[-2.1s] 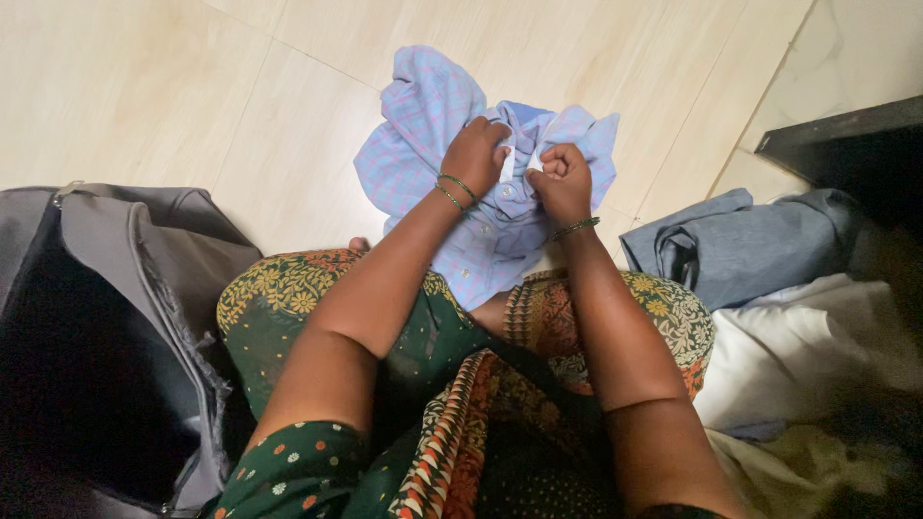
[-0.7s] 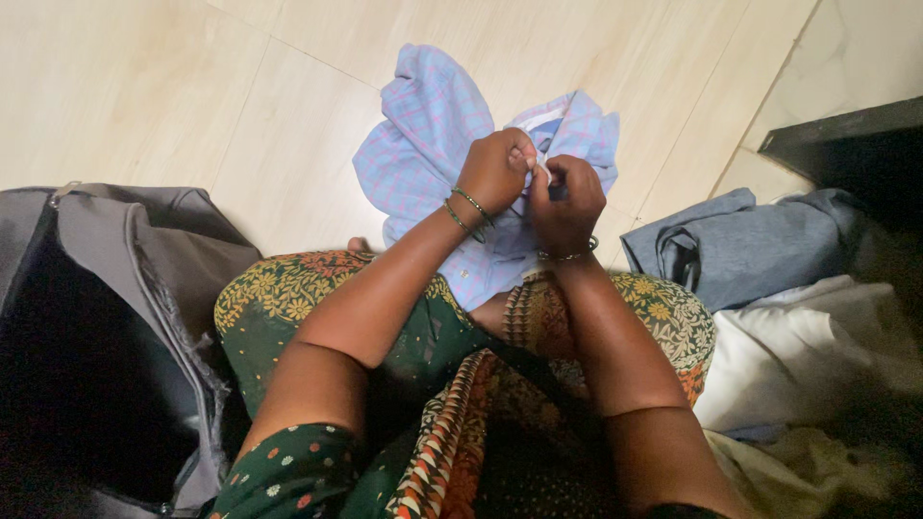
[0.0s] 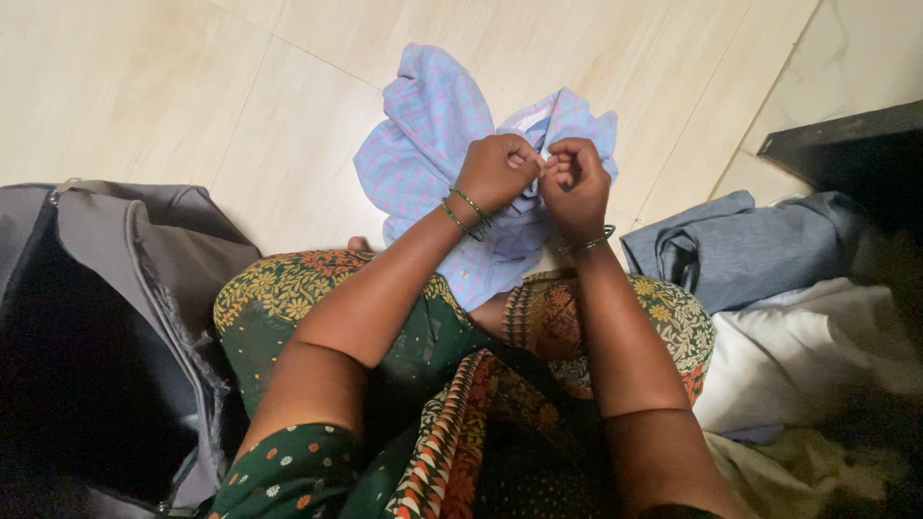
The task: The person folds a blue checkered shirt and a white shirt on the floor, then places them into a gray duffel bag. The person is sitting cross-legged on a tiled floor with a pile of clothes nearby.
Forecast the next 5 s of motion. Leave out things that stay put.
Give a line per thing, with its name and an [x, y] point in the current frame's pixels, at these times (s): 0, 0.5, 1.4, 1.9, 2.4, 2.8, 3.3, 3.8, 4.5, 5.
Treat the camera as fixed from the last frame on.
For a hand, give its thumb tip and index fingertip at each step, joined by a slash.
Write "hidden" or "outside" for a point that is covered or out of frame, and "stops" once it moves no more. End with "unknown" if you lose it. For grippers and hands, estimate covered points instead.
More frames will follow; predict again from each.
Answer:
blue checkered shirt: [461, 159] [462, 161] [490, 172] [500, 178] [556, 124] [454, 91] [456, 89] [530, 85] [532, 87] [480, 133]
left hand: [536, 162]/[533, 164] [527, 158]/[516, 162] [448, 149]/[456, 112] [434, 144]/[422, 143] [372, 54]/[353, 30] [419, 152]/[389, 124] [401, 135]/[377, 119] [402, 149]/[361, 108] [342, 81]/[347, 71] [261, 133]/[291, 117]
right hand: [544, 168]/[553, 148] [539, 171]/[551, 156] [568, 168]/[578, 147] [609, 182]/[610, 177] [774, 82]/[838, 23] [477, 254]/[479, 214] [536, 185]/[531, 167] [541, 187]/[558, 185] [562, 153]/[565, 146] [686, 169]/[691, 162]

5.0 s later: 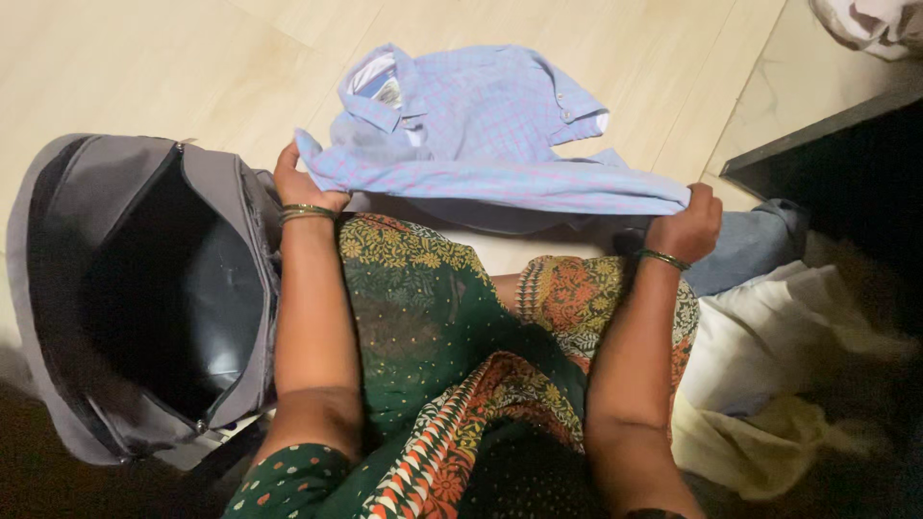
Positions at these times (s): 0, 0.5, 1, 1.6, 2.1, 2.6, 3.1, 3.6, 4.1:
blue checkered shirt: [490, 151] [504, 151] [492, 145] [487, 119] [484, 97] [486, 119] [494, 119] [497, 84] [485, 51]
left hand: [298, 138]/[325, 127] [241, 82]/[288, 96] unknown
right hand: [681, 197]/[685, 191] [758, 208]/[796, 194] [661, 163]/[718, 136] [520, 225]/[554, 181] [553, 185]/[571, 144] [641, 215]/[652, 215] [591, 207]/[623, 186] [571, 165]/[605, 138] [566, 128]/[592, 96]

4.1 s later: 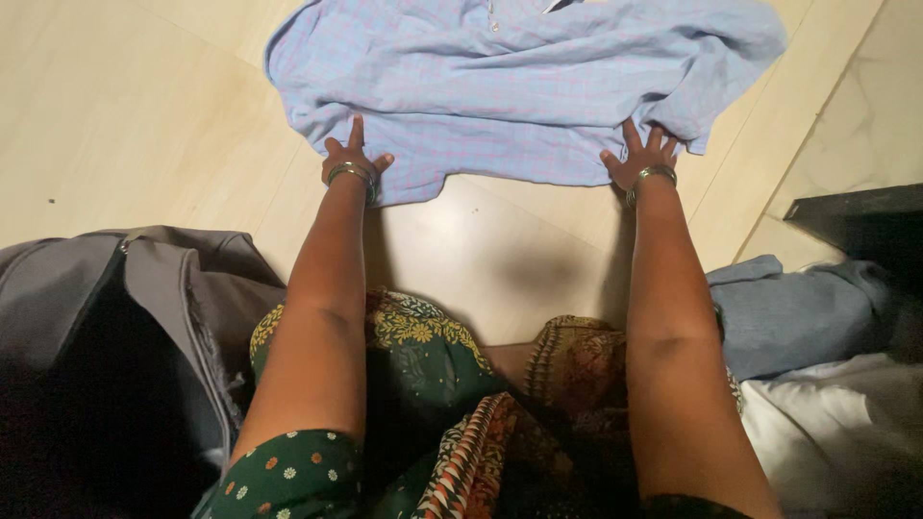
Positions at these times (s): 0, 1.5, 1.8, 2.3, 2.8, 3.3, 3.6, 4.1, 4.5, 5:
blue checkered shirt: [512, 87] [531, 129] [532, 139] [539, 139] [545, 127] [535, 122] [528, 135] [525, 142] [511, 147] [503, 160]
left hand: [392, 162]/[350, 116] [359, 199]/[329, 186] [382, 202]/[354, 186] [380, 196]/[373, 178] [381, 137]/[357, 111] [421, 193]/[405, 159] [408, 222]/[400, 202] [426, 172]/[411, 131] [421, 193]/[401, 154] [443, 162]/[432, 130]
right hand: [603, 159]/[629, 122] [728, 232]/[724, 221] [721, 244]/[712, 234] [719, 238]/[715, 223] [715, 208]/[740, 200] [658, 225]/[678, 198] [665, 248]/[677, 245] [679, 212]/[706, 195] [605, 228]/[632, 193] [574, 195]/[583, 162]

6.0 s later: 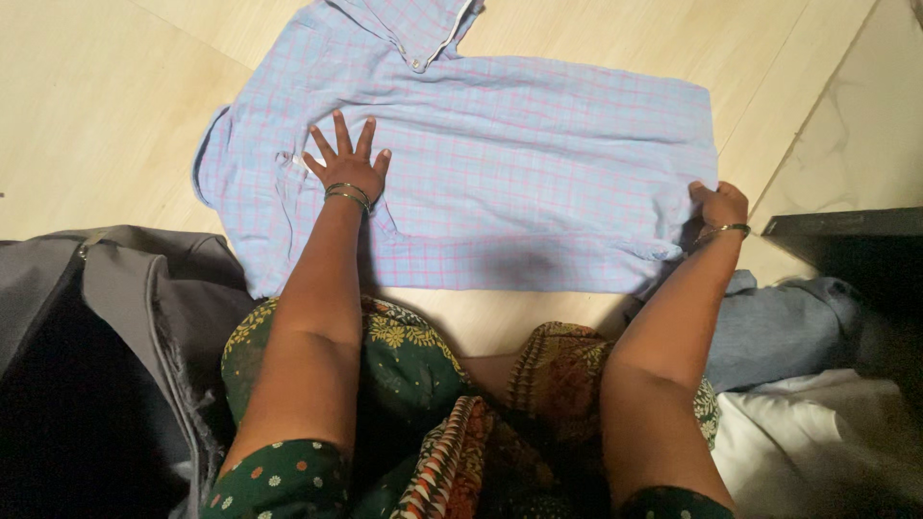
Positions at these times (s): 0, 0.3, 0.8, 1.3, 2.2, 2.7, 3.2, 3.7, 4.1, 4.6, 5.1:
blue checkered shirt: [461, 166] [468, 166] [472, 167] [468, 179] [475, 177] [479, 195] [478, 191] [465, 176] [476, 176] [481, 194] [480, 208]
left hand: [387, 154]/[371, 120] [387, 153]/[370, 119] [390, 153]/[372, 117] [393, 159]/[379, 123] [404, 167]/[390, 130] [427, 252]/[417, 214] [469, 226]/[453, 214] [472, 211]/[456, 206] [490, 236]/[488, 226] [458, 219]/[437, 218] [368, 203]/[336, 187]
right hand: [694, 181]/[700, 184] [725, 161]/[733, 163] [716, 143]/[737, 140] [745, 125]/[755, 127] [592, 162]/[612, 134] [587, 184]/[605, 159] [469, 111]/[459, 85] [451, 23]/[448, 14] [370, 157]/[377, 150] [517, 197]/[524, 180] [625, 275]/[649, 257]

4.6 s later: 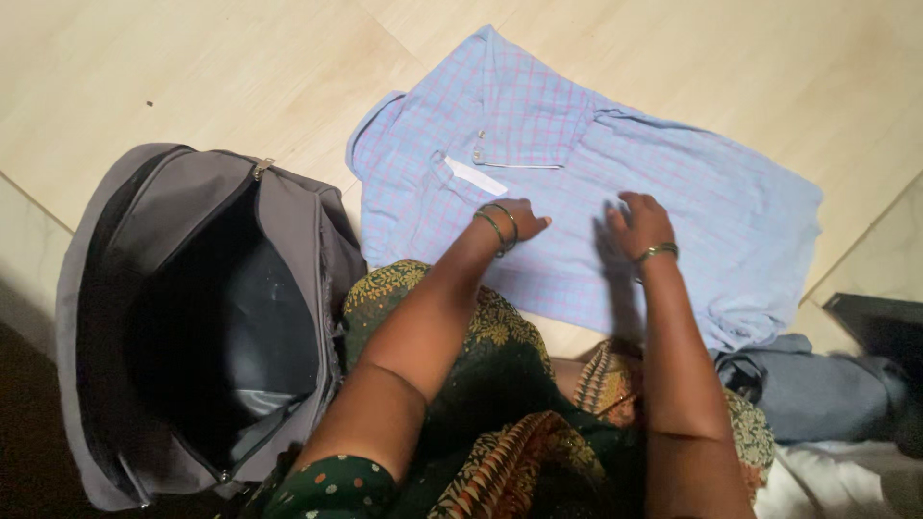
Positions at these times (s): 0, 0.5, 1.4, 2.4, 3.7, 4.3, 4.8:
blue checkered shirt: [577, 202] [570, 214] [569, 216] [579, 210] [575, 211] [554, 173] [547, 178]
left hand: [550, 221]/[523, 214] [466, 184]/[440, 161] [463, 153]/[462, 150] [466, 146]/[462, 139] [520, 227]/[502, 193] [499, 189]/[481, 147] [497, 206]/[487, 166]
right hand: [614, 214]/[624, 198] [692, 314]/[719, 301] [613, 245]/[621, 239] [518, 217]/[527, 203] [666, 295]/[685, 283] [707, 287]/[725, 275] [737, 295]/[765, 289]

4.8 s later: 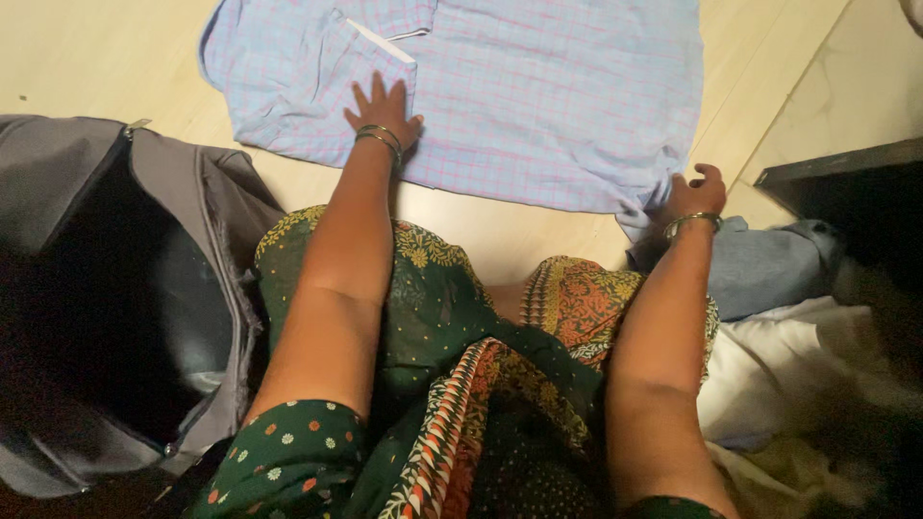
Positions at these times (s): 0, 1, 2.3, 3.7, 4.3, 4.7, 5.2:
blue checkered shirt: [469, 87] [480, 102] [484, 113] [482, 104] stops
left hand: [420, 122]/[404, 82] [434, 184]/[449, 164] [489, 220]/[484, 189] [307, 138]/[293, 147] [300, 139]/[291, 141] [280, 136]/[277, 139] [269, 116]/[231, 128]
right hand: [672, 180]/[698, 170] [681, 224]/[683, 217] [612, 223]/[650, 206] [586, 246]/[603, 253] [594, 243]/[605, 245] [632, 229]/[633, 222] [666, 207]/[665, 200]

